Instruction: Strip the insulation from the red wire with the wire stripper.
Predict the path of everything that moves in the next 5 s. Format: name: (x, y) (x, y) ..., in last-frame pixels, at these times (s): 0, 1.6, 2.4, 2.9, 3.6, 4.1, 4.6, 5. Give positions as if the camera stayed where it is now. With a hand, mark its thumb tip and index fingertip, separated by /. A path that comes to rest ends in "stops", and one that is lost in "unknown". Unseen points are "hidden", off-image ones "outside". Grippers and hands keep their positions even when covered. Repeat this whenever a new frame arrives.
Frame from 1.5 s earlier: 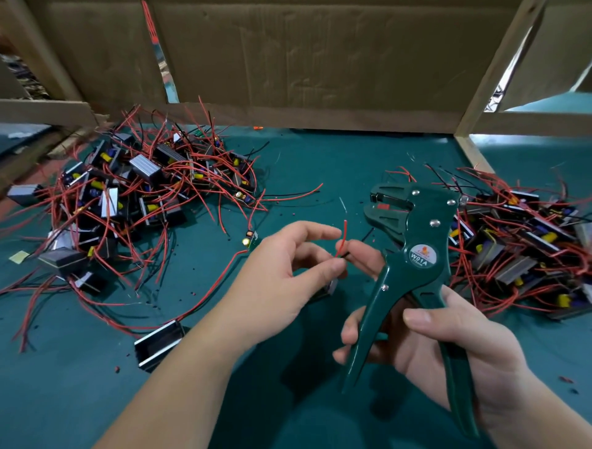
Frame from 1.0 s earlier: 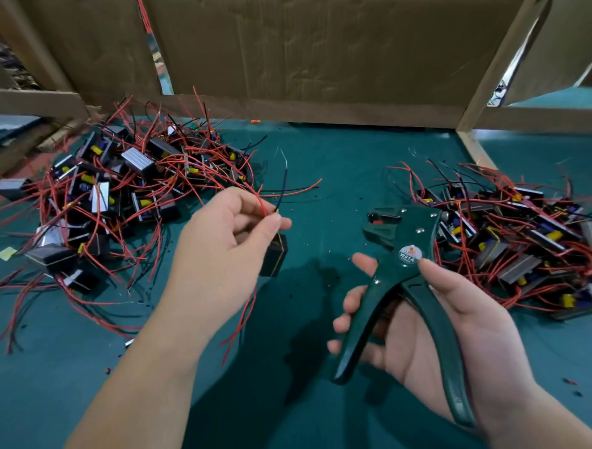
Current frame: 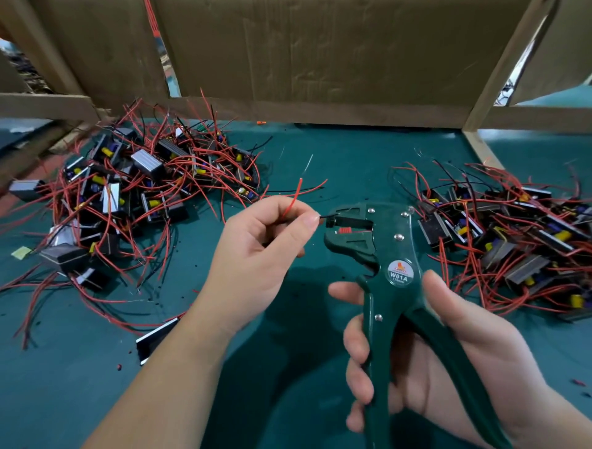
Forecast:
green wire stripper: hidden hidden (398, 291) (410, 280) (425, 267) (412, 280) (379, 290) (421, 278)
black module with red and black wires: hidden hidden (281, 241) (280, 249) (299, 272) (372, 276) (471, 281) (471, 281)

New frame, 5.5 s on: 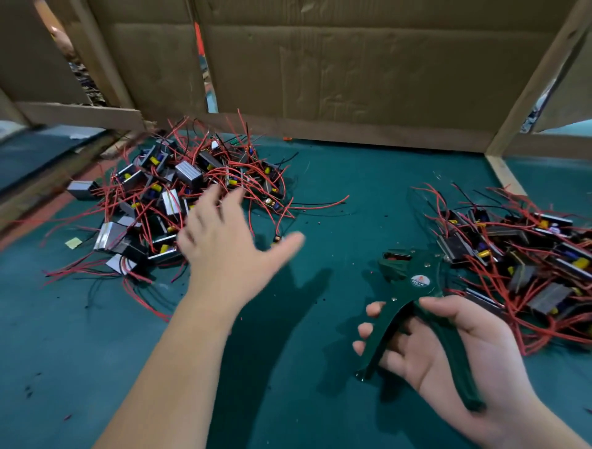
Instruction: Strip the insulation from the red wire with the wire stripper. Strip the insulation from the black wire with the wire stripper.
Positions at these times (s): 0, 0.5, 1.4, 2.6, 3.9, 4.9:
green wire stripper: (415, 294) (409, 297) (411, 300) (410, 302) (470, 281) hidden
black module with red and black wires: hidden hidden hidden (257, 257) (311, 203) (296, 253)
open black casing with red wires: (202, 322) (202, 322) (202, 322) (353, 278) hidden hidden
left hand: (296, 234)/(235, 187) (250, 172)/(185, 113) (183, 176)/(183, 151) (255, 286)/(247, 255) (306, 188)/(316, 174) (348, 244)/(352, 236)
right hand: (430, 320)/(384, 309) (442, 339)/(369, 314) (445, 345)/(371, 307) (411, 307)/(377, 308) (485, 276)/(420, 267) unknown

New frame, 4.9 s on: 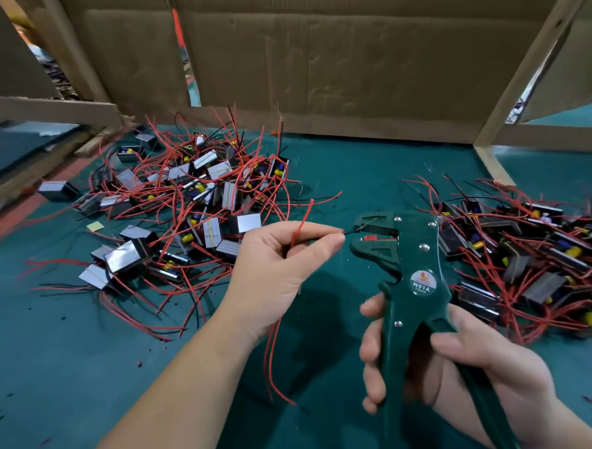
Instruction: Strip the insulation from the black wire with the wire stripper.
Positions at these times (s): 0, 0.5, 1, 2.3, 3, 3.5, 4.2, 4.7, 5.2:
green wire stripper: hidden hidden (424, 305) (407, 310) (447, 281) (426, 284) (433, 279) (439, 279) (437, 282)
black module with red and black wires: (290, 254) (286, 255) (284, 259) (290, 264) (302, 263) (352, 253) hidden hidden hidden
black module with red and black wires: (229, 249) (229, 249) (229, 249) (229, 249) (229, 249) (229, 249) (273, 238) (304, 229) (308, 221)
left hand: (346, 243)/(350, 235) (339, 247)/(345, 244) (321, 223)/(325, 241) (336, 250)/(346, 248) (316, 265)/(327, 227) (330, 236)/(340, 211) (245, 270)/(270, 238) (301, 218)/(290, 189) (318, 241)/(313, 195)

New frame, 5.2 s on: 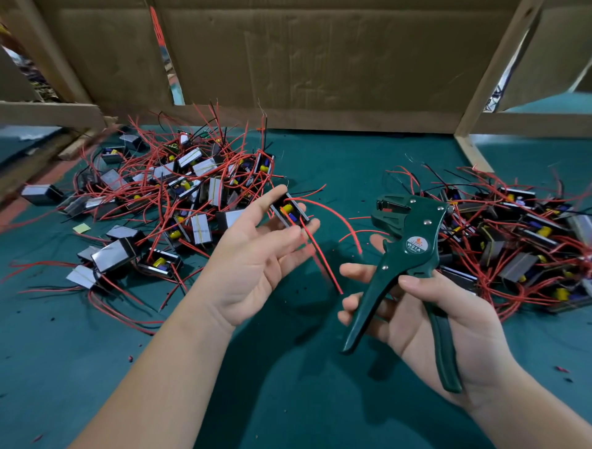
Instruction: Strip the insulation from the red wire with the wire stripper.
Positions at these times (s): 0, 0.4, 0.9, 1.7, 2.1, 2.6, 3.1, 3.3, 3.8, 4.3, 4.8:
green wire stripper: (410, 262) (408, 264) (411, 264) (435, 252) (439, 249) (405, 261) (388, 278) (392, 285) (394, 287) (397, 286) (414, 258)
black module with red and black wires: (290, 212) (277, 218) (287, 223) (311, 282) (312, 291) (303, 263) (278, 247) (276, 248) (275, 248) (278, 249) (291, 254)
left hand: (301, 231)/(295, 187) (305, 238)/(272, 195) (316, 240)/(273, 210) (353, 290)/(353, 283) (358, 314)/(353, 303) (321, 230)/(331, 244) (320, 224)/(325, 227) (321, 229)/(321, 231) (320, 232)/(318, 234) (330, 231)/(320, 238) (297, 213)/(298, 232)
right hand: (407, 296)/(364, 255) (406, 299)/(351, 252) (406, 302)/(353, 252) (407, 280)/(380, 241) (416, 276)/(385, 235) (402, 299)/(351, 256) (342, 310)/(346, 344) (390, 312)/(425, 330) (383, 316)/(346, 314) (386, 303)/(353, 318) (412, 270)/(363, 271)

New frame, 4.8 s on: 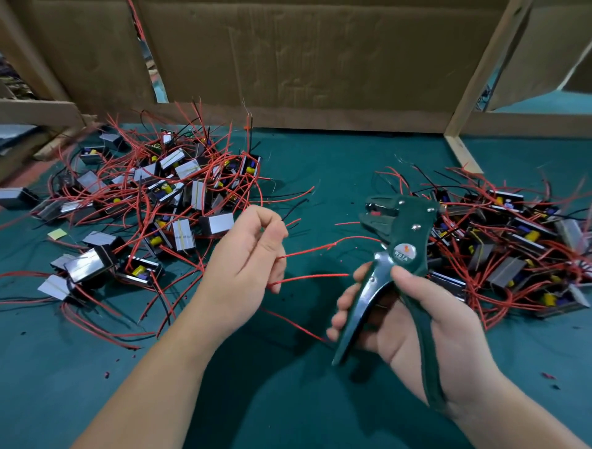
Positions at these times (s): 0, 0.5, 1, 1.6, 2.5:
green wire stripper: (399, 269) (372, 297) (374, 299) (374, 302) (353, 308)
black module with red and black wires: (273, 264) (259, 259) (257, 260) (258, 261) (283, 289)
left hand: (280, 221)/(282, 240) (301, 234)/(304, 234) (306, 238)/(309, 236) (309, 238)/(314, 240) (281, 223)/(301, 216)
right hand: (395, 285)/(348, 281) (378, 351)/(336, 322) (355, 333)/(322, 320) (361, 313)/(334, 334) (340, 362)/(309, 320)

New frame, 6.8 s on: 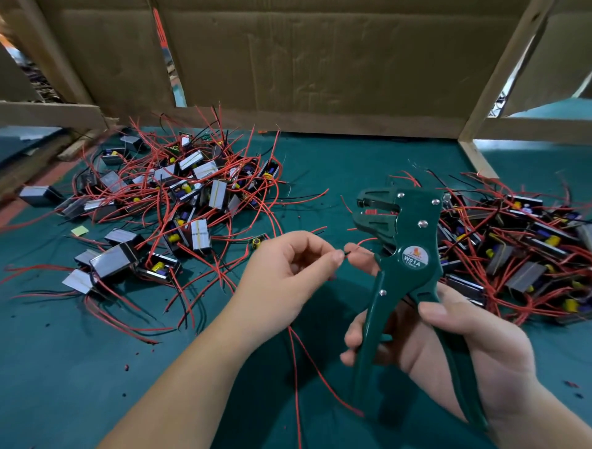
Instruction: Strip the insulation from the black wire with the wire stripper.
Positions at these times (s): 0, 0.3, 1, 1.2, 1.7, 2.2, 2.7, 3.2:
green wire stripper: hidden (409, 273) (402, 275) (390, 285) (391, 297) (396, 297) (429, 272) hidden
black module with red and black wires: (298, 273) (298, 278) (286, 265) (285, 261) (285, 263) (286, 264) (284, 275) (283, 264)
left hand: (340, 255)/(337, 265) (321, 236)/(320, 253) (310, 226)/(314, 244) (313, 230)/(317, 245) (321, 233)/(322, 242) (323, 232)/(324, 240) (316, 246)/(311, 261) (311, 232)/(315, 245)

